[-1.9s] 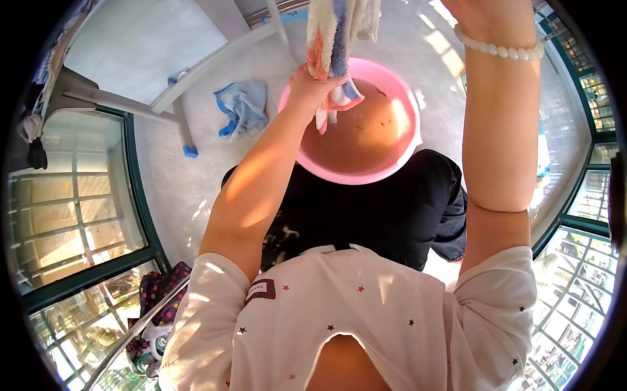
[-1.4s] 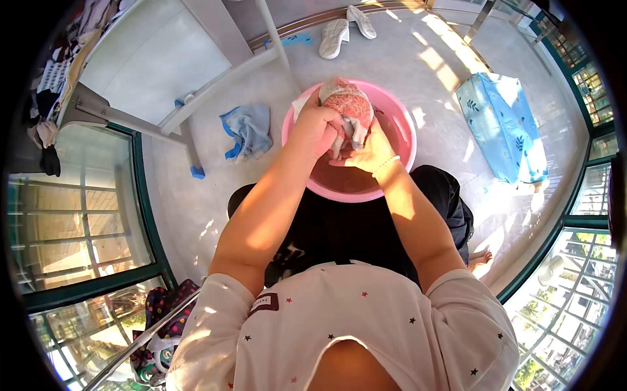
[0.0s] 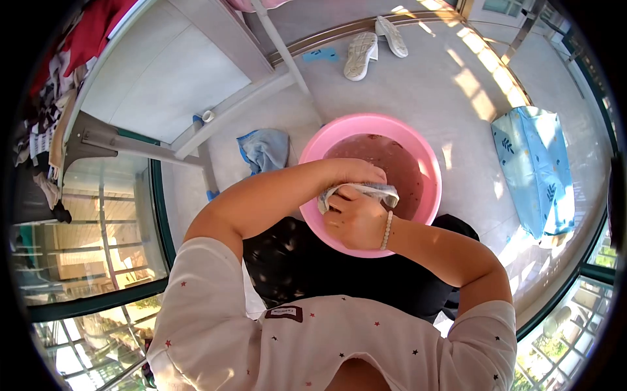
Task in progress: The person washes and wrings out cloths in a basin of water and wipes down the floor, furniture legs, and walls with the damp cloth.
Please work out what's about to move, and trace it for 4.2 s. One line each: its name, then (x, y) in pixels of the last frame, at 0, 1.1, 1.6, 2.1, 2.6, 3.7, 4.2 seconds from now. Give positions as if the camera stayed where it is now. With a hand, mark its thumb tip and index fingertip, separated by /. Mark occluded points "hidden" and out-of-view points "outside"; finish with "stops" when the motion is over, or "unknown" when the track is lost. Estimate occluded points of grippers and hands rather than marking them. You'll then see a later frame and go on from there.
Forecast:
white towel with red and blue stripes: (364, 192) (280, 120) (216, 125) (200, 131) stops
blue cleaning cloth: (264, 151) (264, 151) (264, 151) (266, 161) (324, 173) (373, 214) (366, 194)
left hand: (384, 188)/(385, 193) (219, 130)/(231, 132) (206, 134)/(195, 116) (204, 132)/(191, 111) (295, 172)/(291, 154) (344, 209)/(342, 203) (370, 224)/(364, 204)
right hand: (342, 233)/(338, 227) (287, 120)/(287, 102) (200, 158)/(205, 141) (271, 185)/(267, 179) (327, 174)/(325, 135) (392, 205)/(385, 200) (400, 208)/(388, 204)

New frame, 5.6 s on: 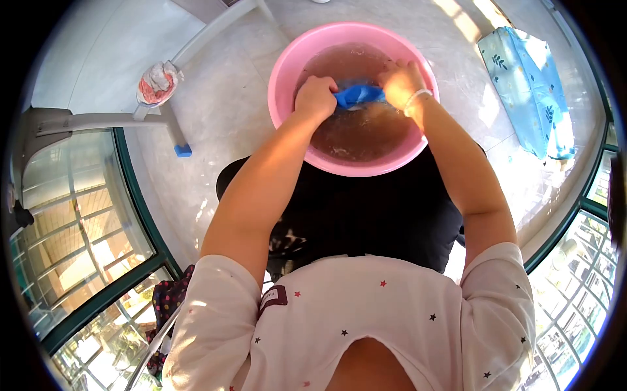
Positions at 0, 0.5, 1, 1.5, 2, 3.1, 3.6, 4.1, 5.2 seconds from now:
blue cleaning cloth: (359, 96) (335, 96) (346, 68) (354, 90) (350, 101) (358, 99) (349, 109) hidden (164, 170)
left hand: (329, 94)/(335, 90) (340, 117)/(344, 111) (322, 23)/(301, 12) (334, 75)/(326, 70) (348, 116)/(344, 83) (351, 84)/(341, 76) (370, 82)/(376, 93) (374, 118)/(364, 116) (139, 178)/(142, 181)
right hand: (389, 85)/(385, 81) (362, 116)/(352, 101) (388, 24)/(396, 18) (381, 74)/(360, 52) (364, 109)/(363, 95) (375, 83)/(363, 82) (338, 121)/(345, 119) (329, 138)/(323, 131) (159, 160)/(174, 150)

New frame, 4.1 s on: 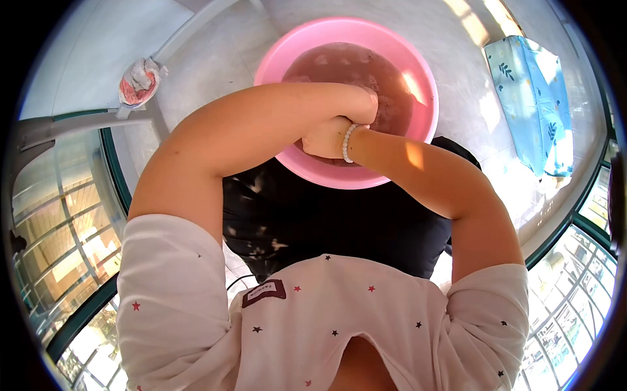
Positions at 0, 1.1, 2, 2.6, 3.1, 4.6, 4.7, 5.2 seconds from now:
blue cleaning cloth: hidden (158, 169) (232, 115) (207, 102) (225, 92) (228, 116) (244, 92) (209, 128)
left hand: (366, 126)/(355, 123) (124, 184)/(127, 185) (183, 200)/(173, 203) stops
right hand: (316, 148)/(310, 140) (141, 170)/(156, 157) (209, 111)/(196, 97) (172, 79)/(173, 63) (223, 79)/(252, 54) (253, 142)/(237, 134) (248, 114)/(244, 93) (195, 109)/(204, 109)

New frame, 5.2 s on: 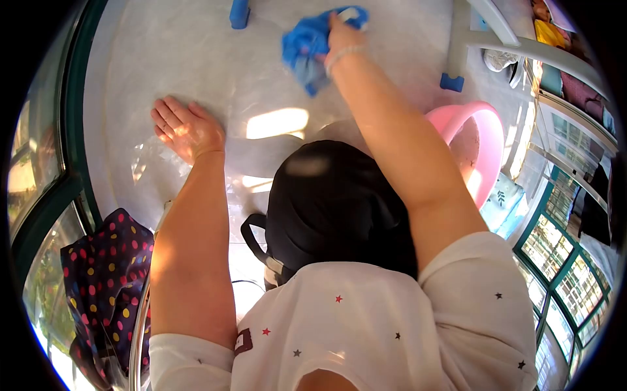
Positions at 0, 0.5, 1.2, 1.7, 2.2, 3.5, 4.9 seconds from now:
blue cleaning cloth: (315, 47) outside outside (308, 100) (420, 35) (340, 78) (492, 205)
left hand: (192, 104)/(168, 98) (189, 104)/(165, 97) (188, 104)/(163, 97) (191, 101)/(167, 95) (189, 101)/(164, 93) (190, 103)/(168, 97) (474, 211)/(483, 183)
right hand: (334, 14)/(332, 23) (313, 5)/outside outside (334, 136)/(302, 141) (399, 24)/(435, 23) (330, 93)/(339, 56) (519, 222)/(506, 200)

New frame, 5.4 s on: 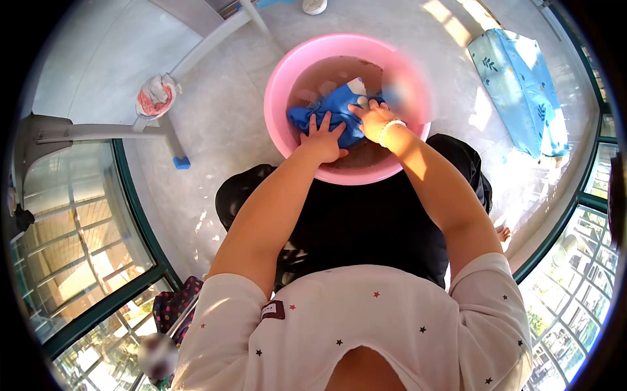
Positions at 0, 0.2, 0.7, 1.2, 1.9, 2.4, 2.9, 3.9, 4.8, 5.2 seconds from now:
blue cleaning cloth: (336, 111) (336, 114) (341, 126) (331, 98) (341, 105) (348, 90) (364, 68) (335, 107) (333, 90) (231, 136)
left hand: (344, 155)/(342, 125) (342, 160)/(343, 129) (347, 110)/(353, 98) (316, 69)/(303, 60) (339, 148)/(337, 142) (361, 100)/(345, 69) (347, 85)/(324, 59) (370, 85)/(373, 95) (318, 56)/(341, 73) (179, 160)/(203, 141)
right hand: (365, 121)/(350, 109) (367, 126)/(353, 113) (360, 99)/(358, 93) (367, 80)/(363, 70) (376, 123)/(364, 120) (349, 69)/(342, 65) (408, 54)/(397, 60) (328, 141)/(330, 137) (359, 79)/(361, 82) (245, 126)/(239, 111)

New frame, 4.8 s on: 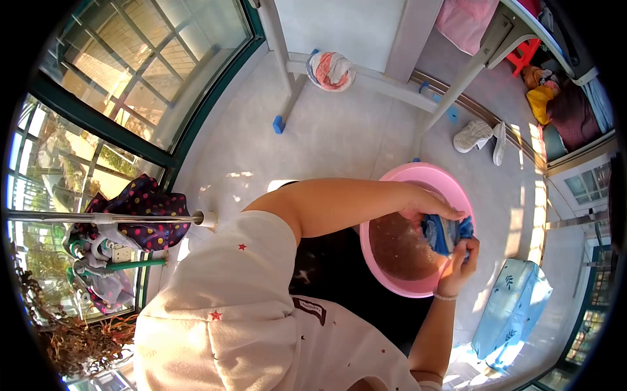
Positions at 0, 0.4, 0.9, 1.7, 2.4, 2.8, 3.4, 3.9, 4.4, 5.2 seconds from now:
blue cleaning cloth: (446, 234) (369, 183) (274, 104) (273, 124) (270, 111) (304, 103) (305, 60) (289, 79) (264, 101) (418, 155)
left hand: (465, 217)/(457, 230) (323, 147)/(346, 157) (232, 175)/(218, 168) (232, 174)/(219, 167) unknown
right hand: (461, 244)/(458, 243) (387, 192)/(393, 179) (275, 104)/(283, 102) (277, 112)/(283, 112) (264, 128)/(261, 120) (304, 100)/(310, 96) (303, 63)/(304, 60) (290, 75)/(289, 75) (260, 111)/(266, 106) (414, 141)/(429, 143)

